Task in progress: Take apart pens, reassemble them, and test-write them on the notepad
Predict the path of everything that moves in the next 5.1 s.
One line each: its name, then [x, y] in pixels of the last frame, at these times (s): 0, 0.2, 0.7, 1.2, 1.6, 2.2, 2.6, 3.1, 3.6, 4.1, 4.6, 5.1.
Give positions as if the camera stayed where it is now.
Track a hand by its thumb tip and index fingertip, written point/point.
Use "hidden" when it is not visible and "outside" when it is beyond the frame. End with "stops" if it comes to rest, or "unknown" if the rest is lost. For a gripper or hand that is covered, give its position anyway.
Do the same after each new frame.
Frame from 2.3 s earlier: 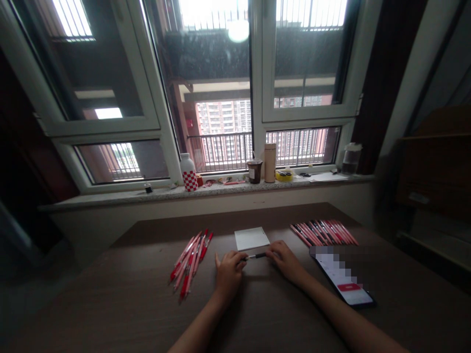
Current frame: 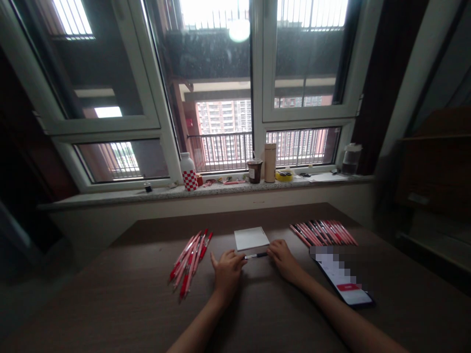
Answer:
pen with black grip: [255, 256] [256, 255] [256, 254] [256, 253] [255, 256] [254, 258] [256, 254] [276, 241] [280, 248] stops
right hand: [267, 250]/[267, 258] [269, 248]/[268, 256] [271, 246]/[271, 254] [265, 254]/[262, 248] [266, 254]/[263, 254] [260, 259]/[256, 256] [263, 256]/[256, 255] [279, 234]/[276, 236] [288, 231]/[284, 250] stops

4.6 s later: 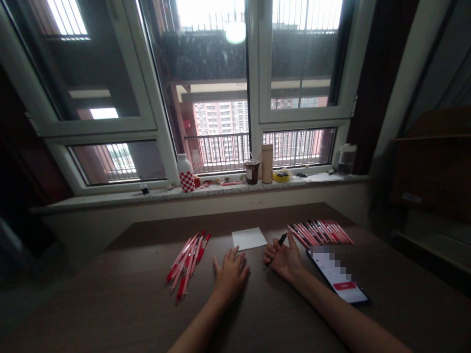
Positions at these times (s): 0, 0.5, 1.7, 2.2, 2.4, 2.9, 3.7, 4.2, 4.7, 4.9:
small white notepad: [249, 238] [250, 244] [253, 262] [260, 270] stops
left hand: [246, 267]/[247, 254] [246, 266]/[245, 255] [243, 270]/[247, 266] [248, 275]/[254, 265] stops
right hand: [287, 232]/[281, 249] [287, 232]/[282, 248] [270, 241]/[268, 243] [263, 251]/[264, 249] [262, 253]/[263, 253] [263, 254]/[263, 257] stops

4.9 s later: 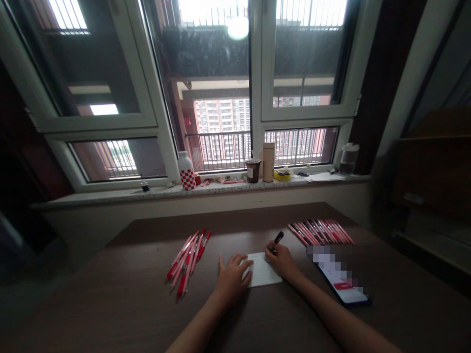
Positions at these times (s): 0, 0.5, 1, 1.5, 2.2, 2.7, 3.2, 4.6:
pen with black grip: [274, 244] [281, 241] [277, 243] [280, 243] [281, 246] [282, 247] [274, 242] [256, 259]
small white notepad: [261, 270] [258, 266] [251, 256] [250, 253] stops
left hand: [250, 272]/[254, 263] [253, 273]/[252, 260] [249, 270]/[249, 260] [249, 270]/[248, 258] [249, 270]/[248, 258] [249, 270]/[248, 258] [248, 269]/[246, 255] [241, 261]/[245, 256]
right hand: [267, 250]/[267, 254] [268, 244]/[269, 246] [271, 240]/[268, 249] [279, 238]/[273, 237] [295, 232]/[287, 249] [297, 232]/[288, 250] [276, 237]/[268, 234] [268, 263]/[257, 258]

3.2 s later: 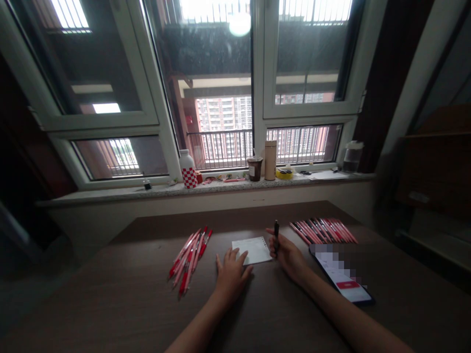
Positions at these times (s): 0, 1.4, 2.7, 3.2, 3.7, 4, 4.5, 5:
pen with black grip: [276, 240] [257, 257] [281, 240] [286, 237] [291, 232] [294, 230] [294, 229] [297, 231]
left hand: [250, 266]/[248, 253] [242, 259]/[247, 254] [268, 238]/[270, 233] [273, 246]/[274, 239] stops
right hand: [278, 235]/[270, 232] [269, 261]/[259, 256] [294, 244]/[287, 241] [292, 245]/[285, 244] [299, 240]/[289, 236] [298, 242]/[291, 240] [293, 239]/[294, 239] [298, 239]/[298, 239]

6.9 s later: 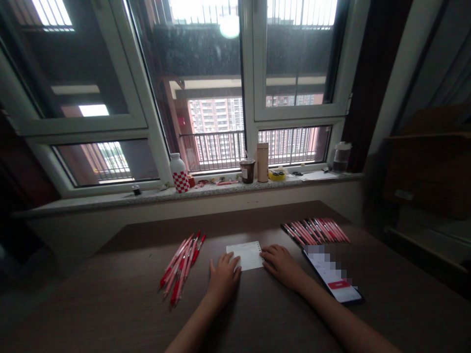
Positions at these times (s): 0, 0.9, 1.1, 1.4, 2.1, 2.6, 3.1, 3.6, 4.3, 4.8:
bunch of red pens: [183, 266] [183, 266] [183, 266] [183, 266] [183, 266] [181, 266] [188, 264] [190, 266] [208, 265] [214, 264]
left hand: [237, 267]/[241, 259] [238, 270]/[238, 260] [237, 269]/[236, 259] [223, 260]/[219, 252] [208, 258]/[200, 248] [208, 257]/[202, 247] [189, 257]/[186, 246] [191, 258]/[192, 250] [209, 254]/[209, 249] [212, 252]/[215, 245]
right hand: [265, 262]/[259, 256] [264, 268]/[257, 261] [264, 267]/[256, 260] [264, 267]/[256, 259] [265, 268]/[257, 262] [238, 273]/[228, 266] [201, 273]/[197, 250] [196, 273]/[193, 252] [216, 273]/[210, 256] [222, 272]/[216, 255]

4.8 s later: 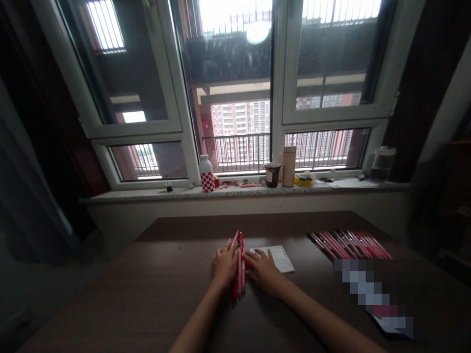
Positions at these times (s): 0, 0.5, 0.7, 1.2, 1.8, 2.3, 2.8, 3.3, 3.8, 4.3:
red pen: hidden [246, 263] [247, 263] [248, 262] [273, 257] [285, 256] [282, 258] [278, 266] stops
left hand: [237, 251]/[238, 244] [236, 250]/[239, 244] [238, 251]/[241, 247] [239, 251]/[241, 245] [264, 261]/[264, 256] [268, 257]/[268, 250] [267, 258]/[267, 245] [267, 270]/[271, 266] [266, 264]/[267, 264] [268, 268]/[269, 269]
right hand: [247, 272]/[240, 254] [251, 270]/[246, 264] [247, 279]/[243, 271] [248, 275]/[247, 274] [277, 266]/[274, 266] [291, 267]/[287, 267] [293, 267]/[286, 267] [294, 266]/[288, 268] [288, 267]/[281, 263] [289, 267]/[285, 267]

